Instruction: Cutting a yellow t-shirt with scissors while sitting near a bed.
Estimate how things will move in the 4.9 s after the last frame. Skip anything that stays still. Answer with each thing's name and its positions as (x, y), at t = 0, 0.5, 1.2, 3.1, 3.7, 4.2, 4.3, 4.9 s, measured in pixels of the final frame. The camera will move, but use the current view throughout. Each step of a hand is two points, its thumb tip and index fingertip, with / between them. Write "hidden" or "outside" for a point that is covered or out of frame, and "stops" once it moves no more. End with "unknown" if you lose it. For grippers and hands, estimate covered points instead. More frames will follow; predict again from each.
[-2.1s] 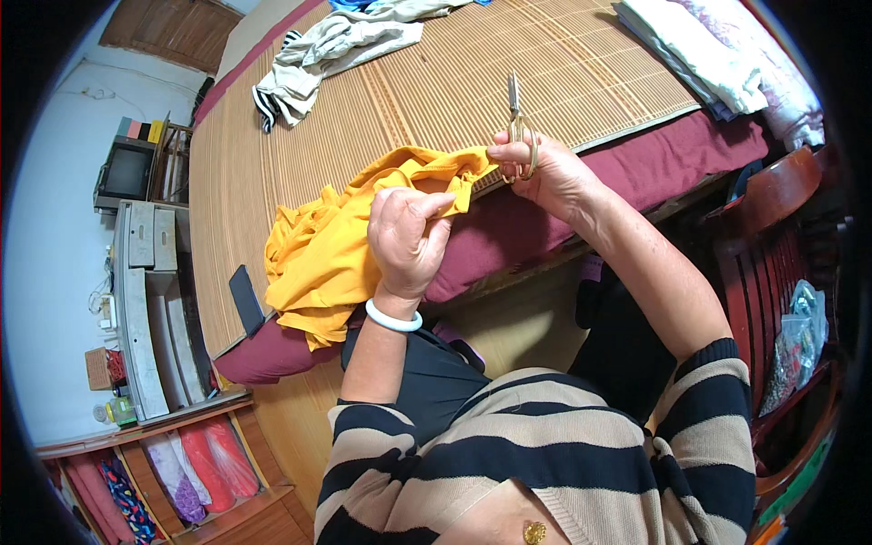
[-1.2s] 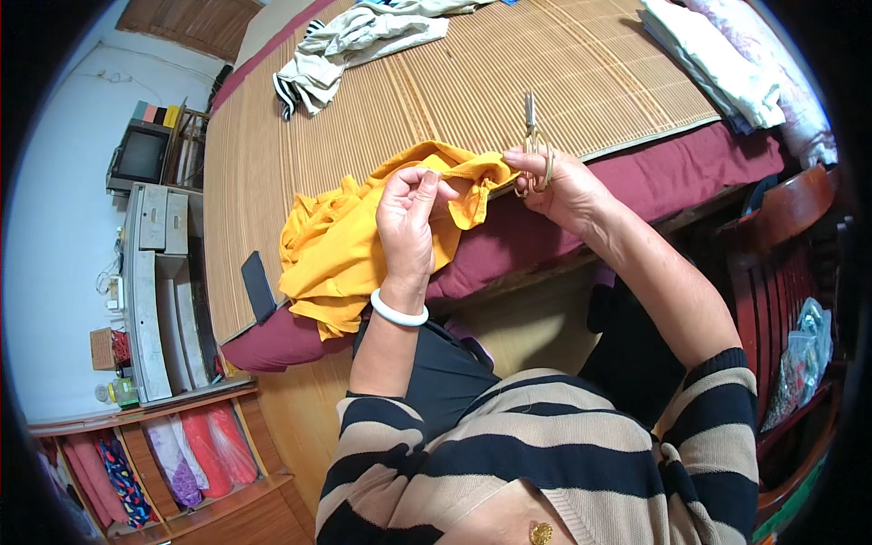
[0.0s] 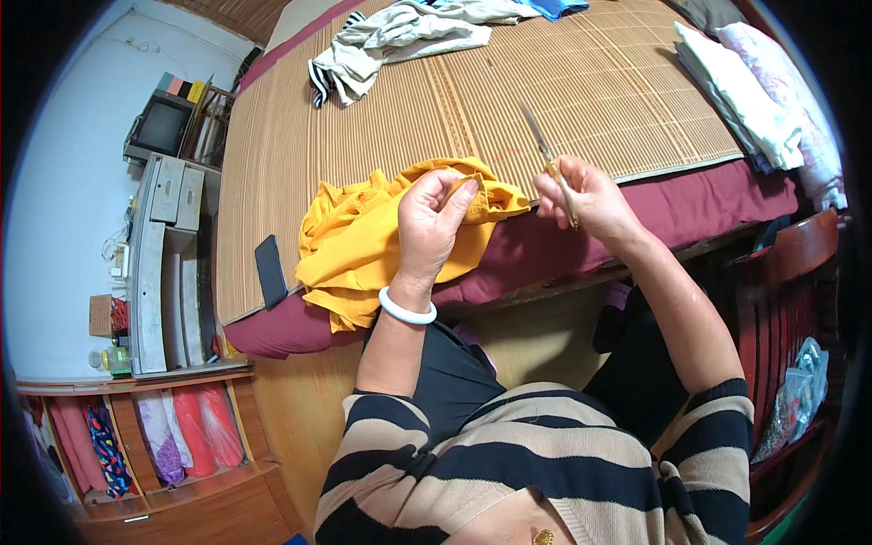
gold-handled scissors: (550, 165) (560, 154) (557, 152) (546, 156) (556, 150) (533, 203) (524, 216) (517, 219)
left hand: (474, 187)/(471, 179) (458, 184)/(458, 178) (422, 165)/(432, 164) (474, 192)/(476, 186) (499, 204)/(491, 199) (469, 189)/(460, 177) (469, 188)/(460, 176) (476, 197)/(469, 183)
right hand: (531, 181)/(544, 194) (552, 151)/(552, 179) (533, 174)/(544, 176) (512, 196)/(526, 175) (520, 182)/(535, 171) (557, 177)/(521, 240) (547, 192)/(515, 265) (543, 190)/(513, 263)

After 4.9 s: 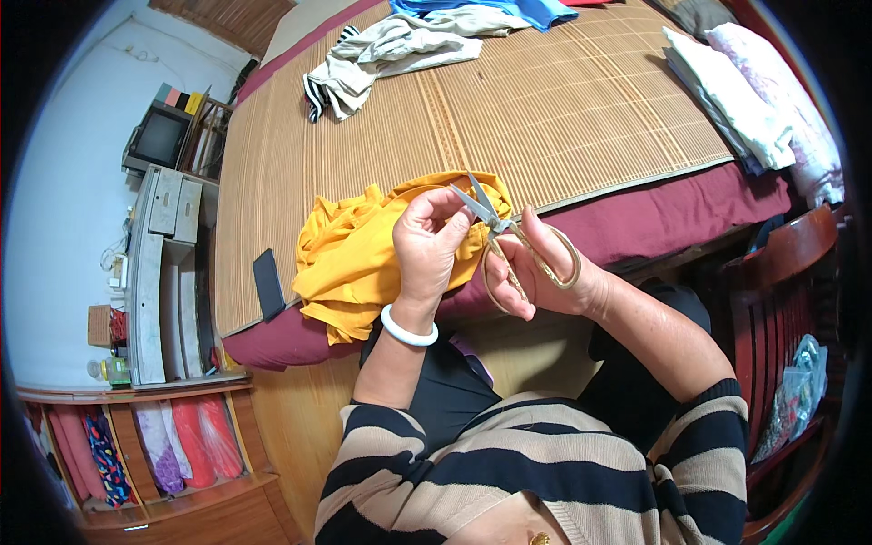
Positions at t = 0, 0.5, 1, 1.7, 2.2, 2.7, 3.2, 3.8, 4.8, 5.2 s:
gold-handled scissors: (507, 232) (507, 232) (508, 232) (541, 186) (532, 180) (557, 174) (516, 228) (496, 258) (494, 255) (537, 211)
left hand: (468, 210)/(460, 197) (474, 214)/(466, 199) (474, 215)/(465, 200) (462, 206)/(454, 194) (467, 199)/(464, 192) (493, 212)/(483, 202) (454, 197)/(443, 189) (456, 210)/(447, 202) (459, 210)/(449, 205) (451, 199)/(441, 192)
right hand: (532, 203)/(504, 275) (532, 198)/(507, 275) (527, 199)/(511, 273) (549, 174)/(530, 228) (496, 206)/(513, 202) (523, 184)/(531, 193) (568, 200)/(501, 275) (509, 251)/(492, 305) (501, 258)/(503, 300) (573, 195)/(538, 271)

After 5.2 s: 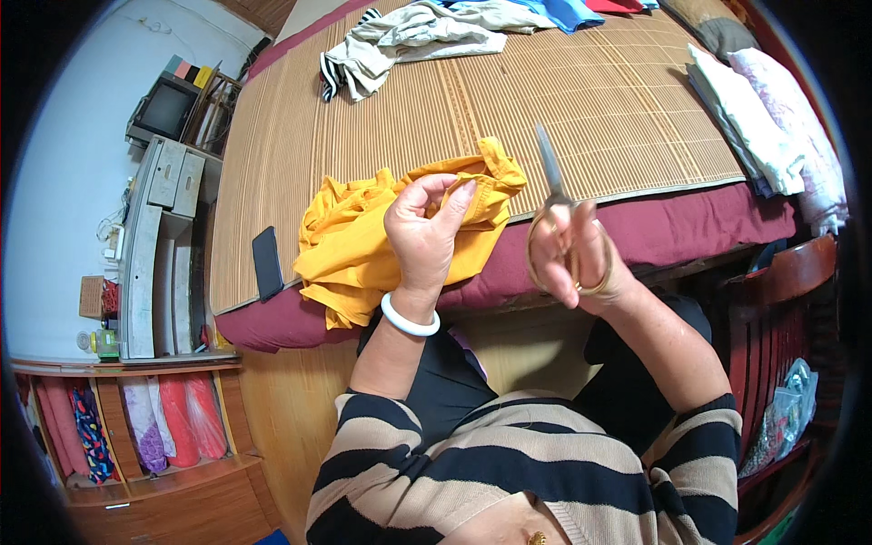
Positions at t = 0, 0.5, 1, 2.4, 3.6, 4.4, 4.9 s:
yellow t-shirt: (372, 234) (383, 237) (381, 242) (435, 218) (494, 188) (482, 190) (527, 164)
gold-handled scissors: (560, 208) (599, 159) (627, 142) (656, 131) (617, 132) (567, 122) (662, 110)
left hand: (470, 189)/(461, 181) (501, 191)/(504, 189) (518, 206)/(510, 203) (328, 189)/(328, 173) (447, 169)/(445, 150) (439, 162)/(425, 152) (375, 141)/(371, 133)
right hand: (598, 196)/(554, 269) (556, 190)/(563, 179) (593, 151)/(609, 147) (627, 122)/(632, 122) (588, 148)/(600, 144) (561, 145)/(574, 133) (634, 101)/(644, 102)

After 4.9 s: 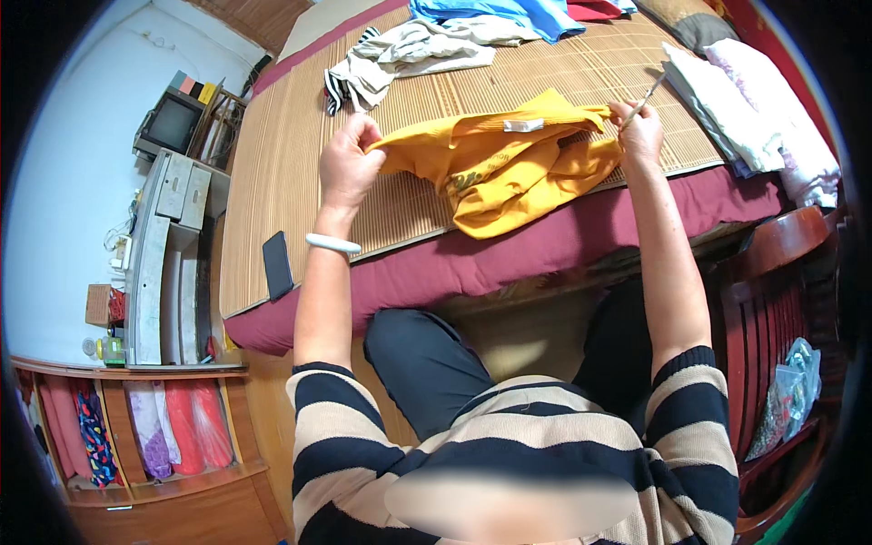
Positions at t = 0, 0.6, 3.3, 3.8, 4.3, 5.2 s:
yellow t-shirt: (515, 163) (541, 158) hidden hidden (451, 212) (451, 212)
gold-handled scissors: (638, 106) (669, 128) hidden hidden (580, 35) (677, 269)
left hand: (378, 147)/(375, 140) (395, 211)/(387, 203) unknown
right hand: (611, 101)/(621, 101) (648, 119)/(650, 121) unknown

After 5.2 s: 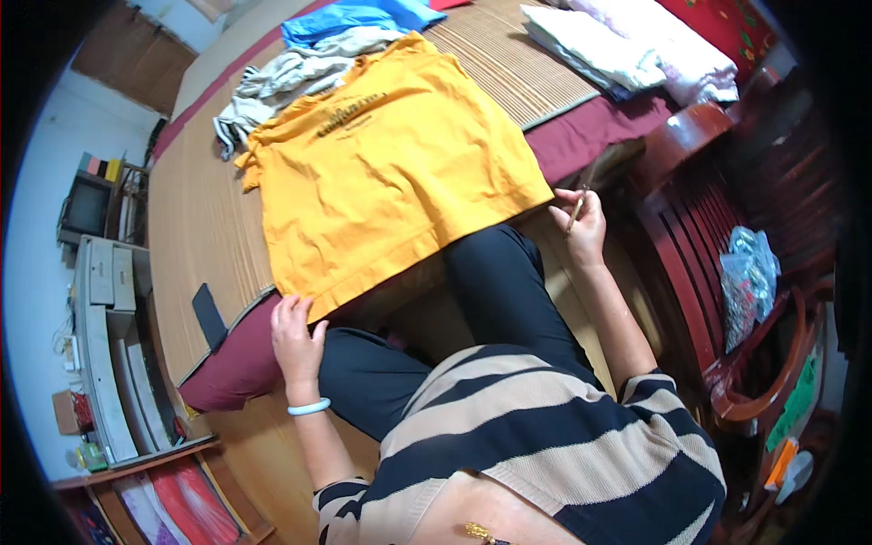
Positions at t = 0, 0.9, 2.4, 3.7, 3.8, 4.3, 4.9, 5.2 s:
yellow t-shirt: (388, 177) (375, 170) (372, 181) (377, 173) (376, 174) (378, 175) (374, 173) (361, 171)
gold-handled scissors: (580, 202) (579, 128) (562, 133) (511, 143) (532, 145) (568, 157) (569, 162) (556, 120)
left hand: (321, 325)/(308, 302) (290, 302)/(288, 301) (273, 285)/(274, 280) (278, 283)/(280, 278) (276, 284)/(278, 279) (277, 285)/(279, 279) (273, 286)/(274, 282) (257, 270)/(259, 266)
right hand: (552, 208)/(565, 196) (553, 141)/(564, 136) (537, 123)/(548, 125) (506, 161)/(526, 141) (526, 158)/(542, 147) (541, 152)/(553, 155) (549, 150)/(559, 152) (534, 118)/(536, 121)

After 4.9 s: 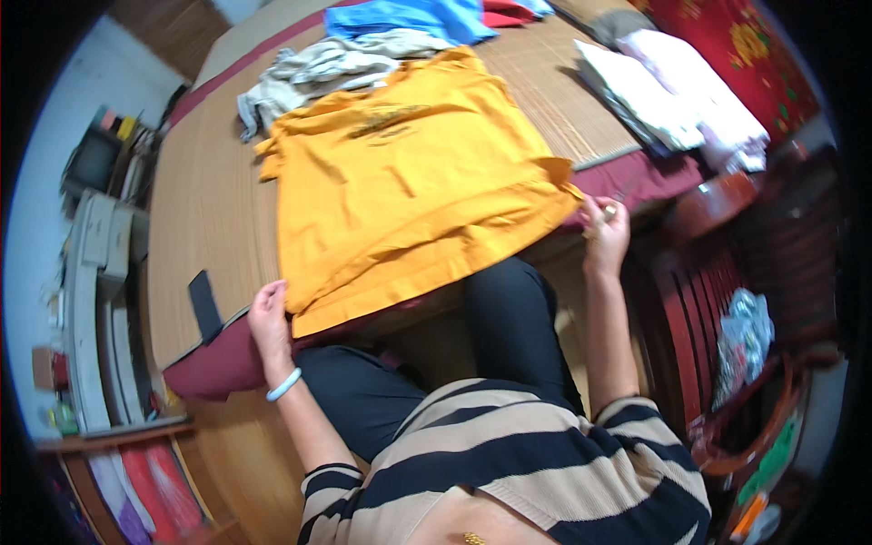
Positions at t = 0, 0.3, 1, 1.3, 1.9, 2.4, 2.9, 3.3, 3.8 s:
gold-handled scissors: (604, 214) (608, 175) (555, 167) (556, 171) (542, 167) (532, 150) (444, 129) (386, 166) (389, 197)
left hand: (279, 286)/(281, 281) (266, 268)/(268, 263) (282, 146)/(265, 142) (273, 144)/(270, 147) (335, 209)/(329, 206) (338, 357)/(328, 347) (298, 376)/(296, 381) (287, 443)/(287, 442) (290, 464)/(290, 464)
right hand: (587, 198)/(596, 202) (587, 169)/(587, 172) (529, 168)/(538, 167) (529, 170)/(538, 168) (518, 164)/(527, 165) (509, 150)/(523, 152) (426, 141)/(446, 146) (380, 184)/(400, 167) (382, 193)/(397, 183)

